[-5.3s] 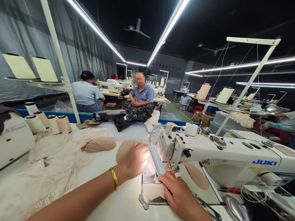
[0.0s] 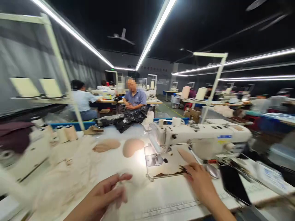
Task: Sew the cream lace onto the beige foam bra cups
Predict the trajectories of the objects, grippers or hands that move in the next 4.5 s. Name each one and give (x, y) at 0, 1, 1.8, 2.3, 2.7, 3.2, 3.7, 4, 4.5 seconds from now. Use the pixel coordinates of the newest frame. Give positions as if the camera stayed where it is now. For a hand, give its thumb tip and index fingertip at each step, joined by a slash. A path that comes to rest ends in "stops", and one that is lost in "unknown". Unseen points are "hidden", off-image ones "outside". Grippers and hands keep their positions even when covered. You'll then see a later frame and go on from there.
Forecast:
cream lace piece: (115, 201) (124, 184) (138, 186) (135, 190) (136, 184) (140, 191) (134, 194) (143, 179) (137, 165)
beige foam bra cup: (108, 145) (108, 145) (108, 145) (108, 145) (112, 145) (131, 157) (137, 174) (143, 180) (139, 166)
left hand: (123, 182)/(130, 175) (96, 157)/(92, 143) (137, 171)/(137, 169) (134, 168)/(132, 165) (119, 143)/(118, 139) (130, 154)/(123, 144) (143, 180)/(143, 155) (139, 189)/(138, 177) (135, 175)/(135, 176)
right hand: (185, 168)/(182, 165) (180, 170)/(180, 169) (151, 172)/(149, 177) (149, 166)/(147, 172) (144, 164)/(148, 171) (148, 157)/(147, 168) (143, 178)/(146, 179) (150, 177)/(148, 178) (152, 171)/(150, 176)

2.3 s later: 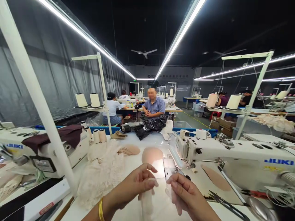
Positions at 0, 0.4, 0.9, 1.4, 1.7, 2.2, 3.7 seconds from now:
cream lace piece: (156, 203) (156, 197) (160, 206) (155, 207) (164, 193) (157, 176) (167, 177)
beige foam bra cup: (130, 150) (134, 150) (152, 166) (158, 185) (165, 193) (160, 178) (176, 178)
left hand: (156, 179)/(153, 174) (140, 149)/(139, 145) (151, 163)/(144, 152) (164, 194)/(164, 167) (160, 202)/(158, 188) (155, 186)/(155, 188) (175, 181)/(176, 186)
right hand: (170, 180)/(168, 186) (165, 176)/(168, 186) (169, 170)/(167, 181) (164, 191)/(167, 194) (172, 193)/(170, 193) (172, 187)/(170, 193) (187, 185)/(179, 183)

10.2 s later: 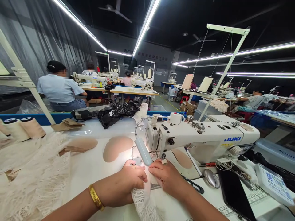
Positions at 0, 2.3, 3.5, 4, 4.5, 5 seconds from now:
cream lace piece: (143, 192) (148, 171) (145, 174) (146, 175) (147, 173) (147, 172)
beige foam bra cup: (145, 179) (145, 168) (144, 175) (146, 176) (147, 174) (147, 173)
right hand: (155, 172)/(148, 173) (163, 168)/(154, 166) (160, 172)/(148, 167) (159, 174)/(148, 172) (159, 172)/(147, 165) (161, 165)/(153, 164)

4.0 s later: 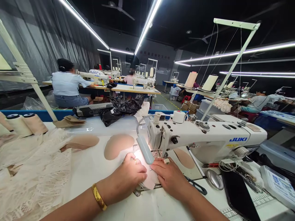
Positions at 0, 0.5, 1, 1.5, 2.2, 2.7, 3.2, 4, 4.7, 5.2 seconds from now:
cream lace piece: (147, 173) (148, 171) (148, 170) (147, 171) (140, 161) (135, 155) (136, 153) stops
beige foam bra cup: (147, 174) (148, 172) (148, 171) (147, 172) (141, 161) (138, 152) stops
beige foam bra cup: (118, 145) (118, 145) (118, 145) (118, 145) (118, 145) (118, 145) (118, 145) (118, 145) (120, 144) (117, 194)
left hand: (132, 176)/(137, 182) (136, 170)/(138, 178) (137, 170)/(141, 177) (134, 172)/(139, 177) (138, 175)/(140, 180) (137, 185)/(139, 181) outside (67, 192)/(70, 198) (111, 147)/(112, 148) (118, 195)/(117, 179)
right hand: (160, 173)/(149, 170) (161, 171)/(148, 164) (163, 164)/(155, 162) (163, 164)/(155, 163) (160, 174)/(151, 175) (158, 173)/(150, 172) unknown

